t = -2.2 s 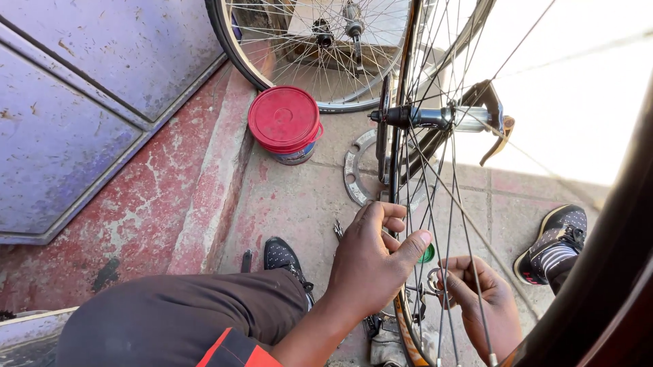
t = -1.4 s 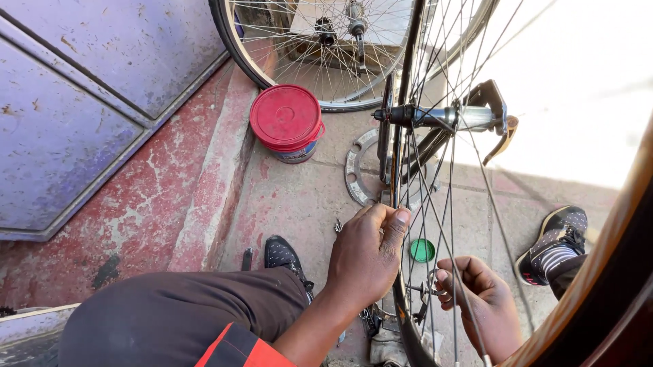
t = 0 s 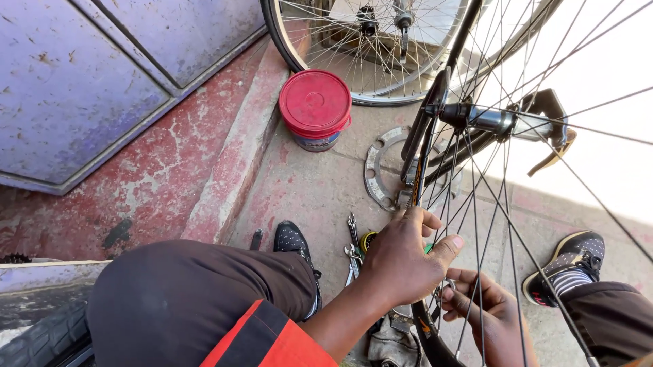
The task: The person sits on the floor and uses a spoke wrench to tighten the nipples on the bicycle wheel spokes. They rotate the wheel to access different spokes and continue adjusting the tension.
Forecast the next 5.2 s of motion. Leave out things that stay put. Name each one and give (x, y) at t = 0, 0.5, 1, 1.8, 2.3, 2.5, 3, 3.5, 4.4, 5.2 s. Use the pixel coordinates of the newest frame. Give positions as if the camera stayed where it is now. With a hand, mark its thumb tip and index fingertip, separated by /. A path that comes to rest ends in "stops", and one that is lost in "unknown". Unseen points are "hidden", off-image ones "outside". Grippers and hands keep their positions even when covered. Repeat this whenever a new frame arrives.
round metal spoke wrench: (448, 288) (445, 298) (442, 303) (444, 304) (458, 287) (453, 292) (444, 308) (444, 308) stops
left hand: (456, 241)/(437, 232) (459, 240)/(443, 252) (463, 252)/(446, 254) (470, 239)/(445, 249) (440, 245)/(440, 245) (450, 252)/(445, 255) (464, 256)/(454, 256) (464, 255)/(454, 255) (465, 256)/(456, 258) (469, 235)/(456, 261)
right hand: (446, 295)/(443, 273) (442, 312)/(444, 286) (434, 310)/(440, 292) (444, 317)/(434, 292) (461, 289)/(462, 272) (453, 291)/(449, 276) (446, 308)/(443, 296) (446, 305)/(441, 280) (437, 313)/(441, 301) (448, 312)/(440, 277)

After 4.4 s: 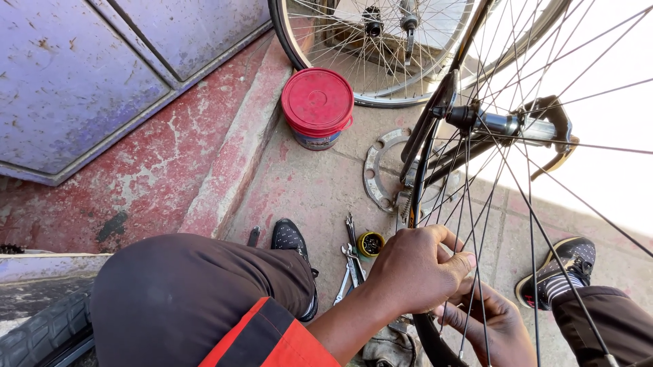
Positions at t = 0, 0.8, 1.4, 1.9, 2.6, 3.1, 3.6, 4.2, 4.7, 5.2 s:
black-rimmed bicycle wheel: (510, 153) (508, 152) (512, 153) (514, 152) (547, 165) (554, 171) (564, 169) (595, 169) (595, 168) (549, 165)
round metal spoke wrench: (439, 309) (441, 312) (462, 287) (466, 288) (481, 294) (475, 286) (473, 287) (476, 289) (473, 292) (469, 293)
left hand: (469, 256)/(459, 258) (475, 235)/(460, 261) (454, 229)/(443, 252) (449, 198)/(451, 239) (441, 206)/(436, 224) (450, 218)/(440, 226) (459, 216)/(448, 238) (504, 227)/(509, 218) (519, 234)/(539, 220) (464, 218)/(468, 253)
right hand: (436, 313)/(441, 301) (448, 312)/(440, 277) (472, 288)/(473, 274) (475, 284)/(474, 275) (480, 280)/(483, 276) (475, 278)/(478, 272) (474, 275)/(474, 272) (474, 275)/(474, 276) (472, 276)/(471, 277) (469, 278)/(468, 279)

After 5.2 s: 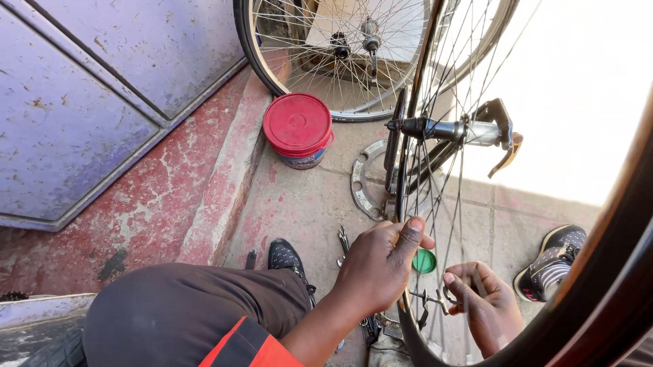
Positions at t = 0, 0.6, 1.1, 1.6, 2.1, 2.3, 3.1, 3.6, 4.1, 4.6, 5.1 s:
round metal spoke wrench: (449, 290) (449, 289) (448, 291) (446, 291) (442, 291) (431, 290) (421, 295) (417, 304) (421, 307) (425, 284) (454, 281)
left hand: (416, 218)/(431, 251) (408, 240)/(407, 236) (408, 233)/(409, 238) (400, 243)/(414, 242) (418, 253)/(409, 241) (419, 257)/(418, 253) (419, 259)/(418, 260) (423, 263)/(420, 255) (429, 269)/(404, 290) (425, 233)/(405, 252) (424, 239)/(424, 270)
right hand: (447, 275)/(447, 276) (447, 275)/(447, 279) (444, 276)/(446, 281) (444, 278)/(445, 279) (442, 279)/(442, 277) (433, 286)/(428, 272) (418, 304)/(410, 282) (409, 303)/(421, 307) (421, 307)/(416, 298) (428, 285)/(424, 273) (455, 274)/(456, 264)

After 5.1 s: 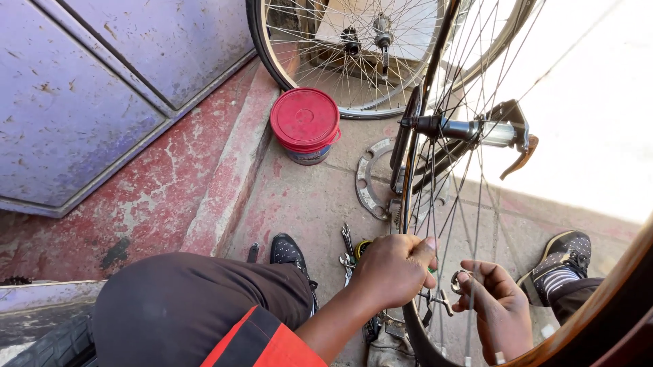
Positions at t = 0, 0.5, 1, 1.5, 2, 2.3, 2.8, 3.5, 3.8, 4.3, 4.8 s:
black-rimmed bicycle wheel: (492, 161) (487, 161) (489, 161) (489, 161) (491, 161) (492, 162) (493, 161) (501, 163) (505, 164) stops
round metal spoke wrench: (461, 282) (458, 285) (455, 288) (454, 288) (452, 288) (452, 288) (452, 289) (453, 290) (455, 288) (452, 289) (449, 291)
left hand: (435, 239)/(433, 271) (418, 200)/(425, 237) (424, 208)/(422, 236) (424, 211)/(418, 225) (423, 210)/(417, 226) (423, 211)/(417, 225) (424, 214)/(417, 224) (428, 219)/(415, 219) (429, 216)/(418, 218) (419, 215)/(416, 221) (447, 234)/(444, 241)
right hand: (462, 275)/(464, 265) (459, 278)/(456, 267) (459, 280)/(454, 268) (457, 280)/(452, 270) (455, 280)/(448, 271) stops

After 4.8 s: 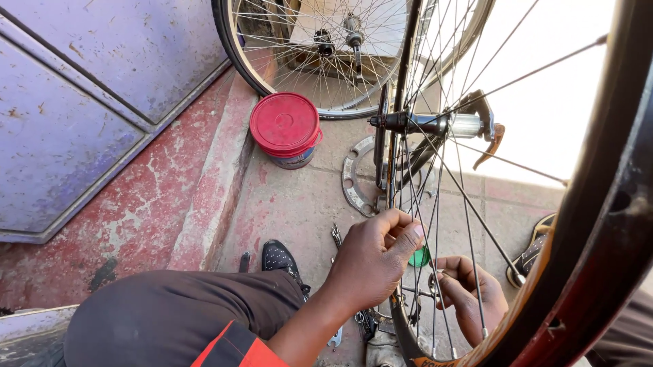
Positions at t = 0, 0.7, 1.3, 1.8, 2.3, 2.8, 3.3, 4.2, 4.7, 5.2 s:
black-rimmed bicycle wheel: (474, 158) (464, 154) (462, 153) (457, 154) (458, 152) (463, 156) (479, 161) (482, 160) stops
round metal spoke wrench: (435, 284) (415, 290) (416, 296) (406, 303) (413, 299) (416, 301) (416, 288) (443, 264) (441, 270) (440, 271)
left hand: (421, 230)/(420, 236) (412, 249)/(416, 241) (412, 250)/(415, 241) (411, 256)/(415, 244) (417, 258)/(405, 257) (429, 265)/(411, 258) (416, 251)/(418, 249) (429, 241)/(434, 253) (406, 208)/(412, 229) (405, 208)/(410, 228)
right hand: (437, 275)/(429, 267) (409, 296)/(412, 281) (413, 293)/(414, 280) (404, 302)/(419, 300) (412, 309)/(404, 282) (413, 305)/(410, 291) (412, 288)/(410, 282) (452, 262)/(452, 254) (450, 264)/(446, 258) (447, 266)/(444, 258)

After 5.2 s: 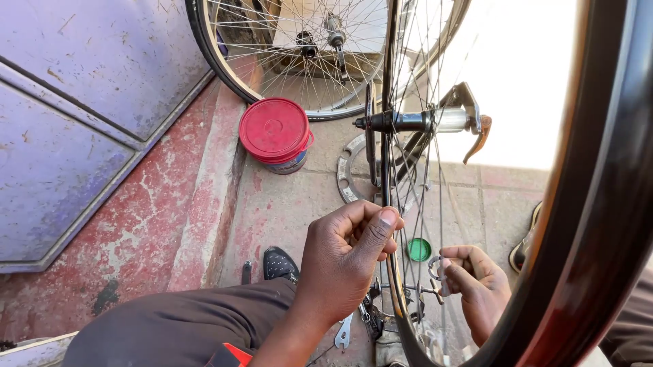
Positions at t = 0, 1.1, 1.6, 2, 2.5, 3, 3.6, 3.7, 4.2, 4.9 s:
black-rimmed bicycle wheel: (464, 155) (473, 157) (462, 164) (462, 179) (457, 174) (457, 170) (456, 164) (454, 161) (445, 164) (395, 176)
left hand: (391, 214)/(399, 232) (379, 204)/(389, 216) (399, 225)/(409, 252) (336, 195)/(366, 219) (346, 191)/(368, 213) (347, 191)/(369, 214) (352, 194)/(369, 217) (355, 195)/(369, 217) (372, 200)/(380, 215) (374, 214)/(364, 233)
right hand: (444, 262)/(441, 255) (428, 307)/(423, 270) (435, 307)/(430, 274) (437, 310)/(434, 281) (438, 309)/(436, 286) (441, 310)/(441, 295) (446, 309)/(449, 304) (446, 306)/(449, 302) (450, 300)/(456, 305) (435, 289)/(440, 296)

